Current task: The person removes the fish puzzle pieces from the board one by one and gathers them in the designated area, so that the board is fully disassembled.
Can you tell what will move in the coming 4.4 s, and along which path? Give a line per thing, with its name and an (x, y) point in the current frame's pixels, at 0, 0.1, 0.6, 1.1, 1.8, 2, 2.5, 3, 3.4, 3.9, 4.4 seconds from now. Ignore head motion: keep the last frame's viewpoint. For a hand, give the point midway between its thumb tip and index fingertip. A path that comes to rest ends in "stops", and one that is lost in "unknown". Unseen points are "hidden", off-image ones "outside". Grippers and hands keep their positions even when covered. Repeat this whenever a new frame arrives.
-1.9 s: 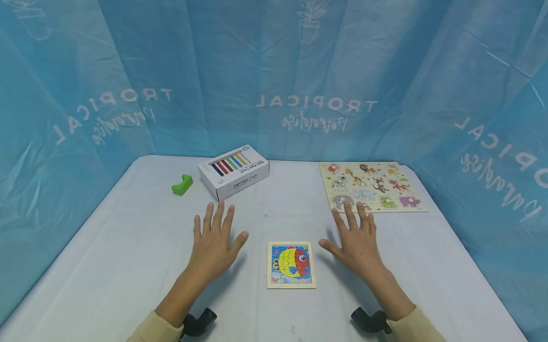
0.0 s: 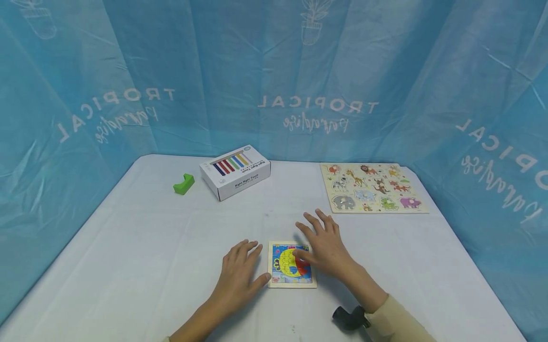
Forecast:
left hand: (260, 259) (262, 260) (268, 268) (270, 270) stops
right hand: (289, 238) (288, 238) (281, 241) (275, 245) (272, 251) stops

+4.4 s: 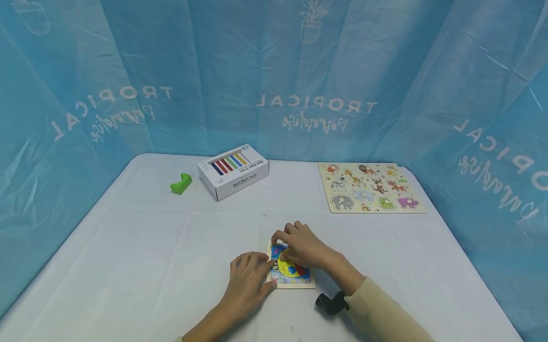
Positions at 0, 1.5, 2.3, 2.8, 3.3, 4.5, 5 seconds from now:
blue corner puzzle piece: (278, 249) (278, 250) (278, 249) (278, 250) (287, 244) (332, 243) (333, 244)
right hand: (270, 251) (273, 250) (273, 249) (273, 248) (284, 243) (328, 241) (329, 242)

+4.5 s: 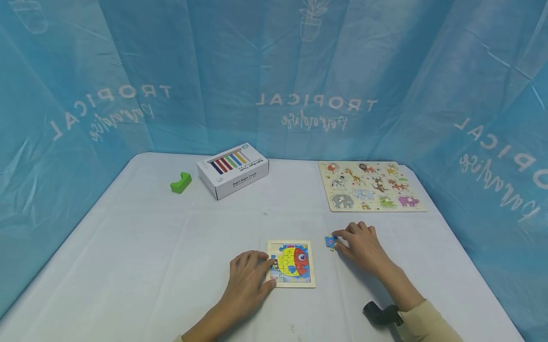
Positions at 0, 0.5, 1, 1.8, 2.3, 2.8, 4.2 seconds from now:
right hand: (328, 240) (329, 241) (312, 243) (282, 248) (281, 251) (282, 252) (287, 247)

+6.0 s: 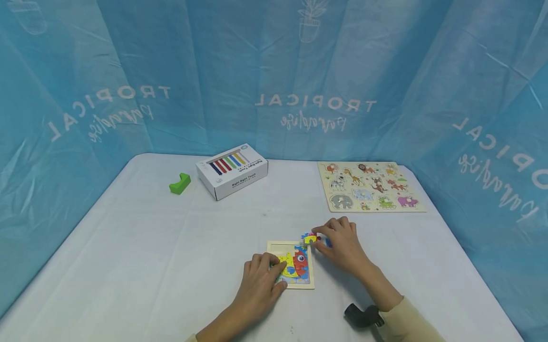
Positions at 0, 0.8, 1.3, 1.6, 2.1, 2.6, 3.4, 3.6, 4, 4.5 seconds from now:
yellow, red and blue edge puzzle piece: (311, 238) (346, 242) (346, 242) stops
left hand: (281, 271) (281, 271) (281, 271) (281, 271) (288, 270) stops
right hand: (307, 238) (343, 241) (343, 241) (339, 241) (312, 247) (295, 251) (294, 254) (293, 255) (293, 254) (293, 248)

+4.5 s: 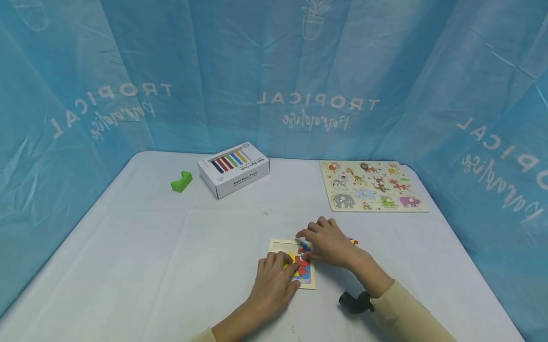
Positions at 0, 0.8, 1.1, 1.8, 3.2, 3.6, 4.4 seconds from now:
red and blue fish-eye puzzle piece: (305, 247) (304, 250) (304, 249) (304, 249) (317, 242) (330, 240) (359, 241)
right hand: (294, 248) (302, 249) (301, 248) (301, 248) (314, 241) (326, 239) (356, 240)

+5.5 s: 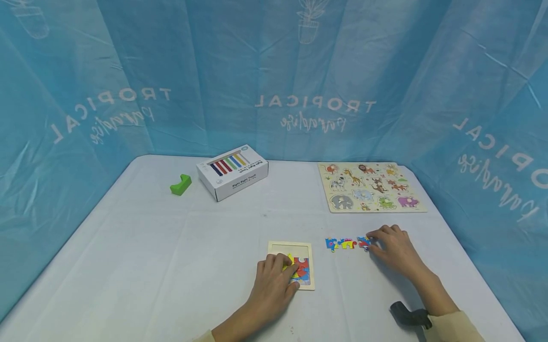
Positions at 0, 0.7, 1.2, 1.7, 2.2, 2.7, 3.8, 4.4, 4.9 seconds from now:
left hand: (292, 272) (292, 273) (291, 271) (287, 268) (274, 261) (268, 260) stops
right hand: (362, 241) (360, 241) (359, 240) (343, 241) (319, 249) (294, 258) (275, 261) stops

